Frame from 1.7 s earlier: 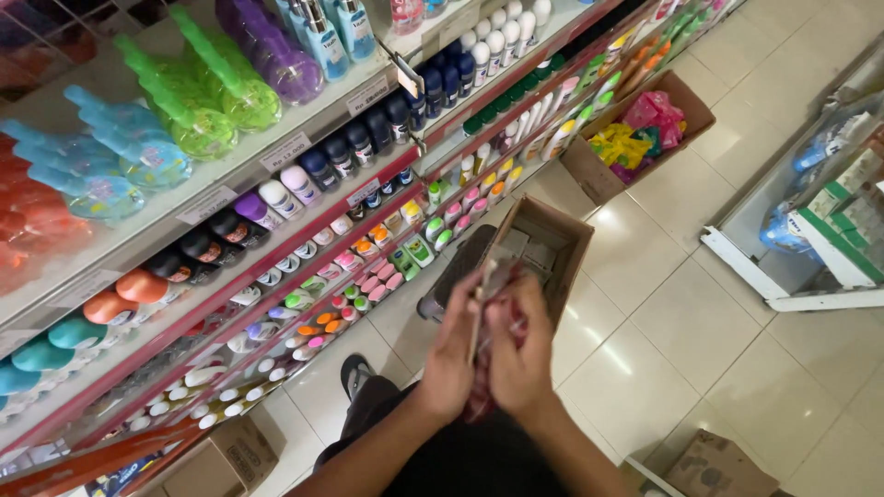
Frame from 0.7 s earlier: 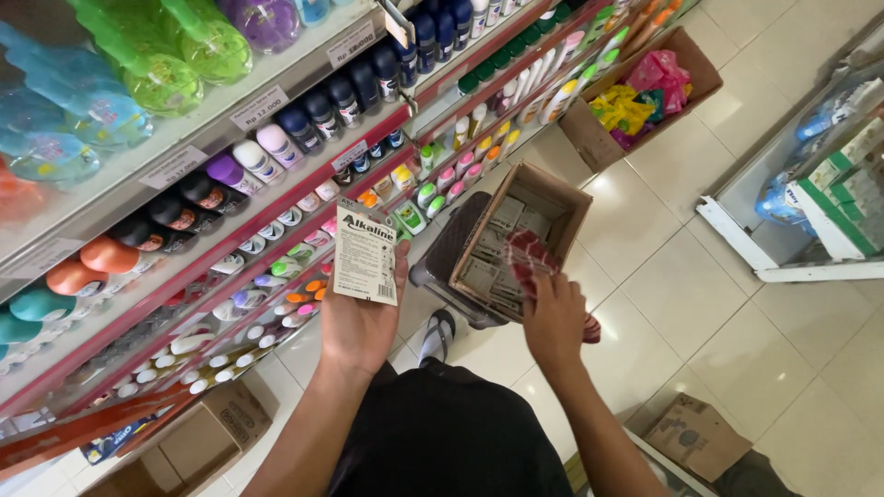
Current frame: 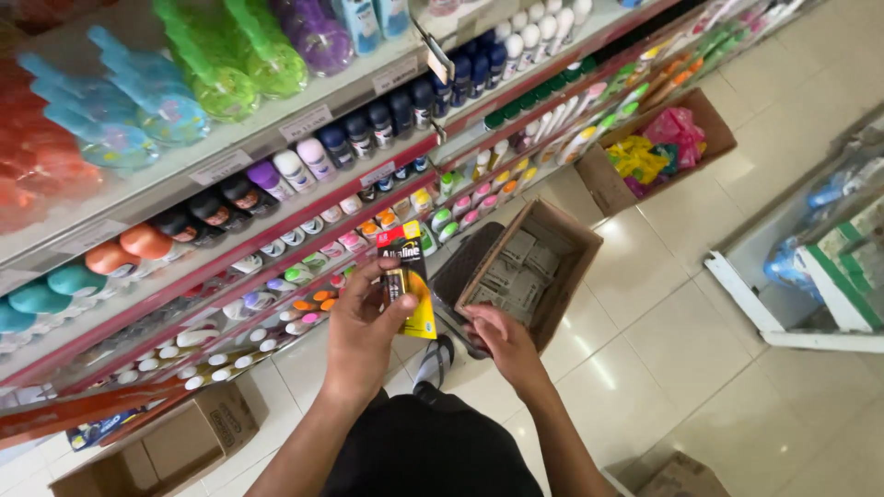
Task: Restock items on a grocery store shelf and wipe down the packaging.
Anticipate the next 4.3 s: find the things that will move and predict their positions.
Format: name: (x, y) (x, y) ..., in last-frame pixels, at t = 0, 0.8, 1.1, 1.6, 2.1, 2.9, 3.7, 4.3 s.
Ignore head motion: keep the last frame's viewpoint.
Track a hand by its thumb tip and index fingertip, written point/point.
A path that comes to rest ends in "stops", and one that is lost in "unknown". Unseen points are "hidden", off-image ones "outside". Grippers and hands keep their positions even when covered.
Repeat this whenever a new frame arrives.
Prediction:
yellow Alkaline battery two-pack: (405, 280) (191, 253) outside hidden hidden hidden hidden hidden
left hand: (406, 295)/(396, 265) (106, 340)/(54, 297) outside unknown
right hand: (480, 324)/(472, 311) (281, 264)/(286, 212) (48, 250)/(7, 215) unknown

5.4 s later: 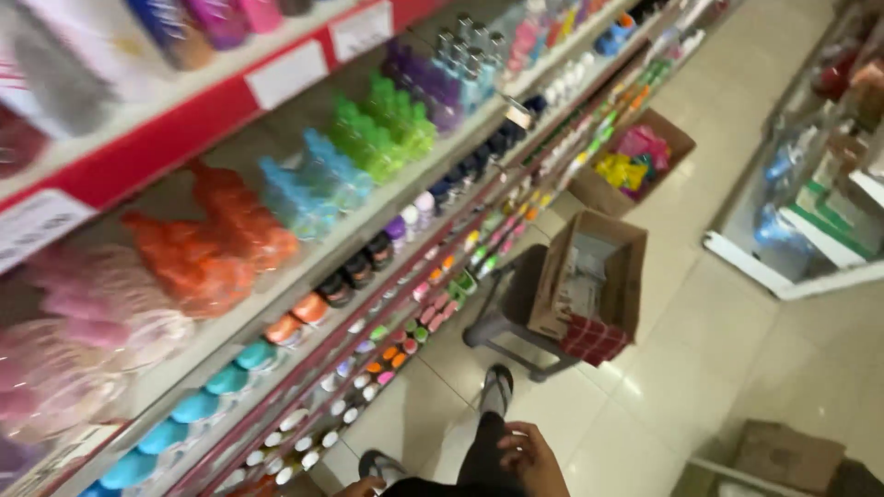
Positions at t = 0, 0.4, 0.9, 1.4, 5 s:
Alkaline battery six-pack with blue strip: hidden hidden hidden (594, 280) (622, 190)
left hand: outside/(402, 485) (488, 401)/(486, 392) (584, 303)/(584, 302) (576, 291)/(577, 302) (585, 152)/(634, 165)
right hand: (519, 468)/(506, 426) (603, 343)/(587, 341) (576, 318)/(581, 315) (608, 287)/(610, 284) (664, 326)/(661, 322)

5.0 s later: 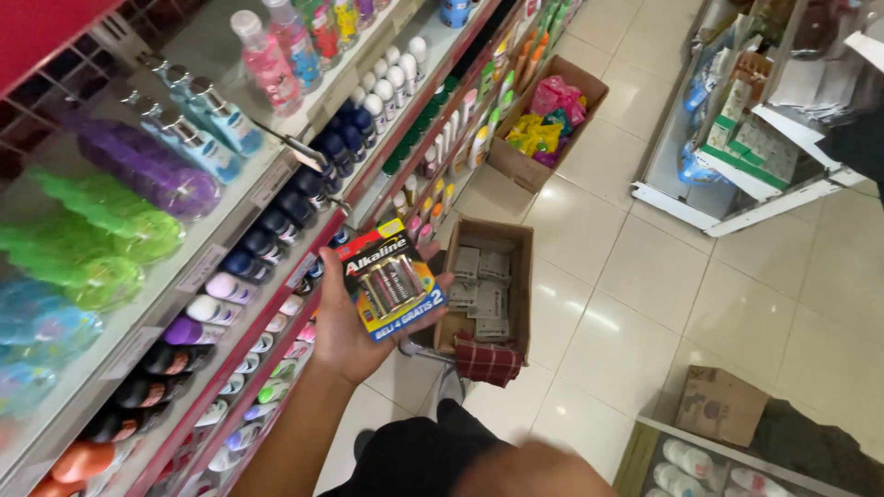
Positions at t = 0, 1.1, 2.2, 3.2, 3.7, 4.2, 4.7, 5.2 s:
red plaid cloth: (488, 360) (406, 393) outside outside outside outside outside outside
Alkaline battery six-pack with blue strip: (391, 280) (385, 368) outside outside outside outside outside outside
left hand: (316, 249)/(410, 236) (370, 342)/(401, 308) (206, 485)/(282, 439) outside/(202, 475) outside outside outside outside
right hand: (451, 481)/(459, 461) (377, 407)/(386, 328) outside outside outside outside outside outside

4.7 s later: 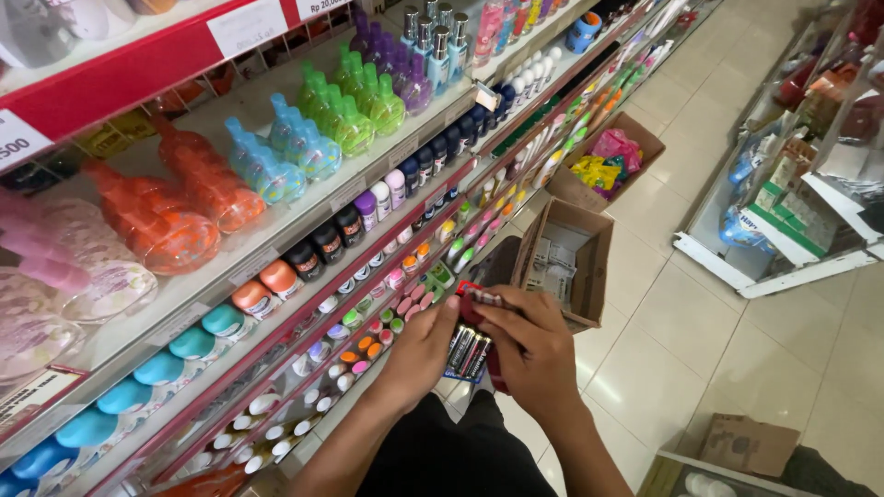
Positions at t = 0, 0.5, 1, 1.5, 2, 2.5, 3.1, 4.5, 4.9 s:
red plaid cloth: (486, 324) (538, 356) (625, 421) (632, 415) (578, 311) (598, 250) (587, 275) (679, 280) (627, 244)
Alkaline battery six-pack with blue strip: (470, 341) (502, 336) (608, 375) (618, 372) (521, 298) (565, 268) (569, 300) (629, 240) (568, 201)
left hand: (453, 301)/(478, 317) (488, 295)/(510, 314) (620, 333)/(629, 366) (629, 331)/(640, 361) (498, 251)/(531, 263) (539, 232)/(568, 240) (533, 270)/(561, 268) (593, 217)/(612, 212) (564, 179)/(561, 163)
right hand: (491, 322)/(485, 303) (535, 334)/(535, 311) (643, 398)/(651, 380) (660, 392)/(669, 376) (575, 287)/(572, 262) (593, 246)/(588, 224) (581, 280)/(569, 264) (667, 264)/(664, 238) (618, 229)/(619, 205)

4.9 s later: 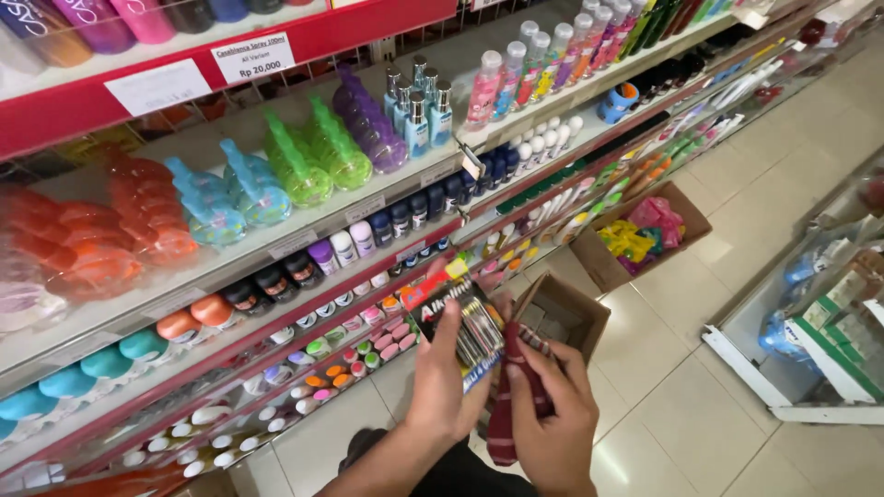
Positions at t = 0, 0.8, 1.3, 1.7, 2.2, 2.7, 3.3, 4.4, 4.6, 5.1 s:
red plaid cloth: (517, 393) (470, 378) (363, 342) (377, 387) (426, 346) (514, 383) (583, 350) (624, 341) (627, 336) (620, 368)
Alkaline battery six-pack with blue strip: (460, 326) (386, 303) (392, 303) (367, 302) (418, 317) (494, 313) (535, 340) (569, 352) (575, 344) (621, 291)
left hand: (454, 303)/(471, 278) (343, 265)/(425, 266) (356, 304)/(413, 326) (324, 257)/(397, 256) (421, 290)/(457, 307) (473, 252)/(490, 241) (549, 302)/(586, 301) (574, 309)/(600, 307) (573, 286)/(612, 311) (596, 283)/(601, 246)
right hand: (514, 371)/(521, 343) (483, 349)/(488, 326) (364, 342)/(379, 295) (410, 374)/(383, 370) (410, 355)/(465, 299) (530, 380)/(550, 337) (571, 350)/(593, 321) (619, 320)/(636, 328) (617, 320)/(638, 324) (686, 317)/(631, 274)

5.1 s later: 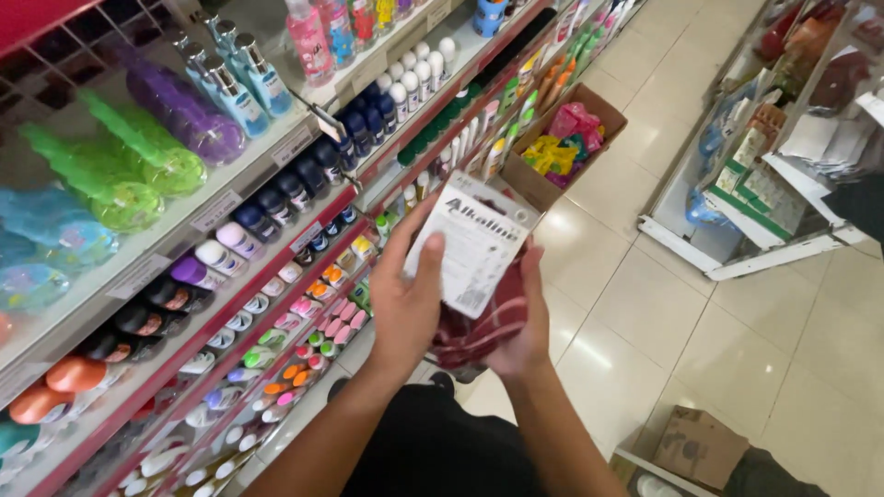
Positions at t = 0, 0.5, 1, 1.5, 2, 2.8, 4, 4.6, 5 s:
red plaid cloth: (486, 324) (384, 353) (440, 294) (423, 314) (451, 311) (421, 317) (440, 354) (483, 328) (458, 341)
Alkaline battery six-pack with blue strip: (467, 244) (362, 260) (413, 273) (376, 272) (412, 296) (377, 275) (356, 280) (413, 297) (435, 325)
left hand: (438, 245)/(431, 204) (316, 246)/(378, 219) (388, 271)/(424, 269) (338, 259)/(375, 251) (379, 277)/(413, 268) (355, 295)/(376, 236) (306, 263)/(356, 226) (386, 269)/(411, 252) (413, 305)/(443, 268)
right hand: (534, 253)/(480, 220) (376, 357)/(369, 314) (423, 305)/(427, 260) (426, 312)/(420, 276) (450, 296)/(439, 266) (429, 336)/(412, 310) (438, 346)/(431, 319) (503, 289)/(488, 264) (470, 336)/(475, 275)

